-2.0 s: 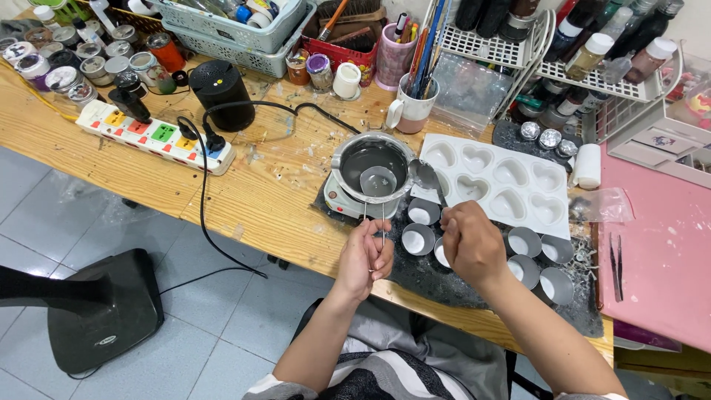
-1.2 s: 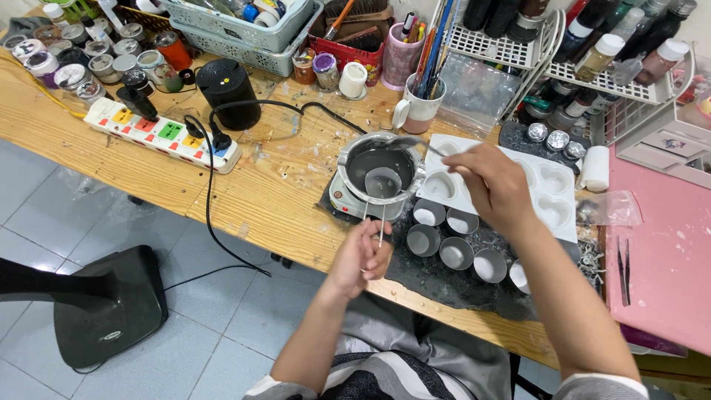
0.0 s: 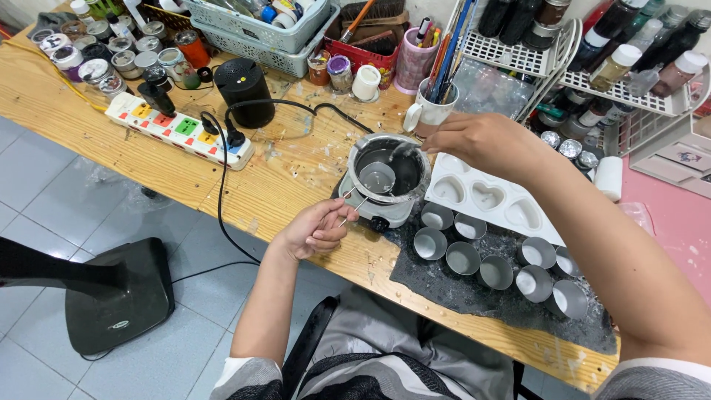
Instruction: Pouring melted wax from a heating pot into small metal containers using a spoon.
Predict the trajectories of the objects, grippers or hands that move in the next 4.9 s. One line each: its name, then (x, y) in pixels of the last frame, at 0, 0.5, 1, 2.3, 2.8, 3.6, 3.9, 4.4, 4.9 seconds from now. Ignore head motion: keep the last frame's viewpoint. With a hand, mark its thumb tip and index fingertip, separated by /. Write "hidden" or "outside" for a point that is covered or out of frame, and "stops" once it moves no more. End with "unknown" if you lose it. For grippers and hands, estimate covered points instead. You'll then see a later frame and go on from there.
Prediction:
metal spoon: (414, 149) (409, 142) (435, 151) (400, 141) (387, 162) (390, 163) (410, 140) (386, 162) (414, 137)
small round metal cup: (377, 178) (377, 178) (383, 180) (391, 180) (407, 182) (411, 171) (410, 167) (408, 179) (411, 167)
left hand: (341, 200)/(349, 219) (344, 201)/(351, 220) (364, 212)/(380, 234) (337, 192)/(350, 188) (334, 173)/(343, 172) (333, 170)/(343, 171) (334, 171)/(342, 171) (335, 171)/(343, 171) (330, 177)/(343, 176)
right hand: (450, 153)/(426, 151) (443, 149)/(425, 143) (443, 132)/(448, 131) (405, 124)/(410, 122) (402, 156)/(399, 153) (403, 158)/(401, 155) (425, 118)/(426, 120) (399, 154)/(397, 151) (429, 128)/(426, 125)

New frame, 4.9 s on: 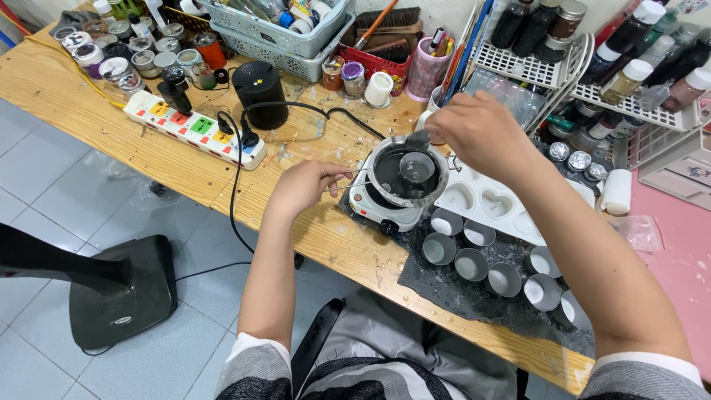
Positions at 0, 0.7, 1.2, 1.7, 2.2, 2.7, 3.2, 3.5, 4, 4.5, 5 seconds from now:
metal spoon: (421, 138) (394, 152) (414, 146) (395, 160) (435, 160) (427, 155) (424, 156) (408, 150) (418, 155) (417, 163) (422, 166)
steel melting pot with wire handle: (407, 172) (407, 173) (408, 172) (409, 174) (402, 169) (397, 167) stops
small round metal cup: (417, 168) (406, 180) (422, 177) (417, 172) (400, 160) (384, 162) (380, 168) (385, 168) (385, 168) (379, 165) (389, 158)
left hand: (336, 175)/(349, 176) (335, 184)/(353, 179) (332, 183)/(349, 180) (335, 186)/(352, 182) (340, 196)/(350, 195) (381, 230)/(389, 225) (410, 224)/(425, 232) (403, 216)/(416, 237) (406, 213)/(416, 239) (409, 213)/(424, 238) (410, 213)/(425, 238)
right hand: (436, 129)/(433, 126) (395, 131)/(403, 130) (416, 146)/(413, 141) (405, 148)/(403, 144) (453, 162)/(449, 158) (433, 146)/(437, 142) (443, 127)/(436, 139) (416, 148)/(416, 140) (432, 161)/(431, 154) (429, 167)/(429, 159) (434, 147)/(435, 154)

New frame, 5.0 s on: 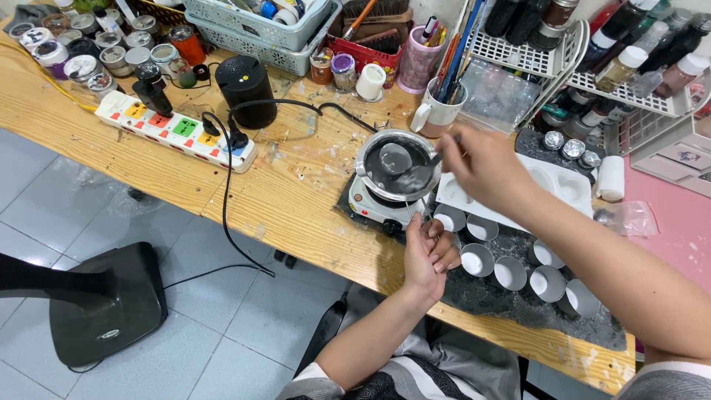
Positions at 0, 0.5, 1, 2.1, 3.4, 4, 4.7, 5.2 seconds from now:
metal spoon: (429, 166) (424, 165) (405, 145) (413, 157) (390, 147) (411, 137) (428, 135) (421, 145)
small round metal cup: (394, 159) (401, 157) (386, 167) (397, 179) (407, 170) stops
left hand: (415, 213)/(432, 238) (407, 212)/(431, 235) (407, 214)/(431, 237) (411, 212)/(432, 236) (401, 211)/(420, 240) (394, 208)/(408, 238) (393, 211)/(409, 237) (388, 214)/(409, 235)
right hand: (441, 146)/(442, 153) (421, 123)/(434, 129) (402, 125)/(411, 122) (416, 108)/(425, 116) (381, 120)/(388, 117) (425, 131)/(423, 124) (458, 138)/(451, 136) (458, 126)/(443, 132)

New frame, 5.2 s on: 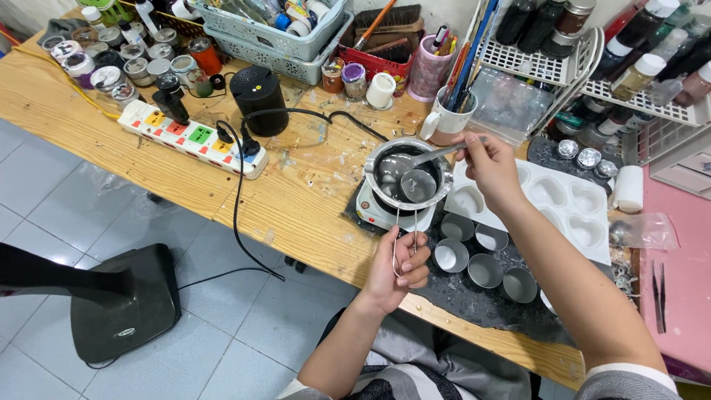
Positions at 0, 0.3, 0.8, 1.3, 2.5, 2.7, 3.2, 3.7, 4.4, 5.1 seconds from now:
metal spoon: (431, 156) (442, 150) (444, 170) (426, 172) (449, 164) (445, 167) (451, 174) (446, 170) (442, 167) (433, 172)
small round metal cup: (418, 186) (419, 185) (421, 178) (412, 167) (407, 185) (407, 181) (406, 185) (408, 186) (402, 189) (417, 172)
right hand: (468, 136)/(453, 143) (491, 139)/(476, 142) (470, 178)/(464, 172) (439, 184)/(438, 175) (477, 163)/(468, 163) (468, 168)/(461, 166) (477, 162)/(463, 168) (466, 157)/(455, 162) (487, 168)/(471, 171) (449, 179)/(446, 175)

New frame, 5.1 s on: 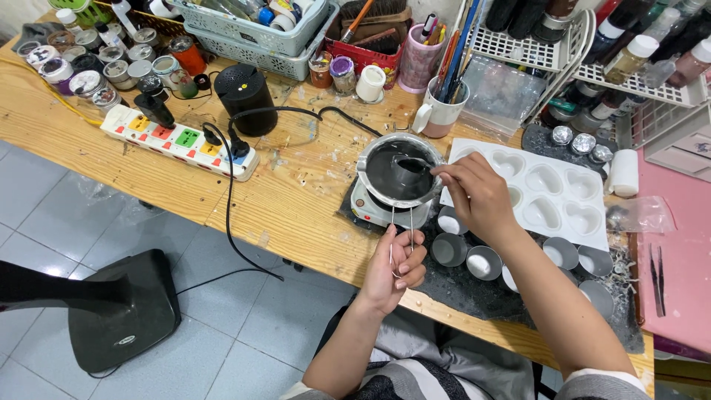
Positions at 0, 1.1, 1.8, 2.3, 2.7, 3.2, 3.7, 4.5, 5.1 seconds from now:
metal spoon: (424, 168) (433, 170) (421, 169) (436, 159) (425, 169) (420, 172) (444, 157) (447, 158) (426, 183)
small round metal cup: (408, 169) (404, 184) (407, 172) (415, 172) (411, 168) (407, 174) (412, 178) (394, 185) (400, 186)
right hand: (441, 175)/(438, 171) (449, 173)/(446, 173) (435, 178)/(434, 173) (457, 167)/(454, 166) (440, 178)/(439, 173) (436, 182)/(435, 177) (466, 166)/(464, 165) (489, 148)/(471, 153) (446, 186)/(442, 184)

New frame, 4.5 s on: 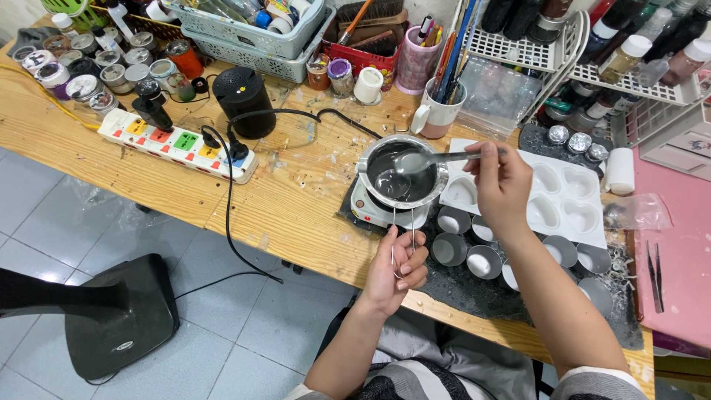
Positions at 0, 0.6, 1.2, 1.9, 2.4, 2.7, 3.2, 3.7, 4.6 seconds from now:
metal spoon: (444, 158) (424, 182) (407, 178) (421, 184) (418, 180) (411, 180) (420, 174) (415, 172) (413, 176)
small round metal cup: (392, 184) (399, 185) (400, 185) (405, 182) (404, 177) (407, 184) (407, 184) (405, 176) (404, 182)
right hand: (486, 147)/(468, 153) (444, 185)/(440, 183) (421, 169)/(418, 170) (437, 185)/(437, 184) (430, 181)/(432, 180) (424, 185)/(424, 181) (432, 175)/(431, 175) (428, 179)/(428, 176) (423, 175)/(424, 174)

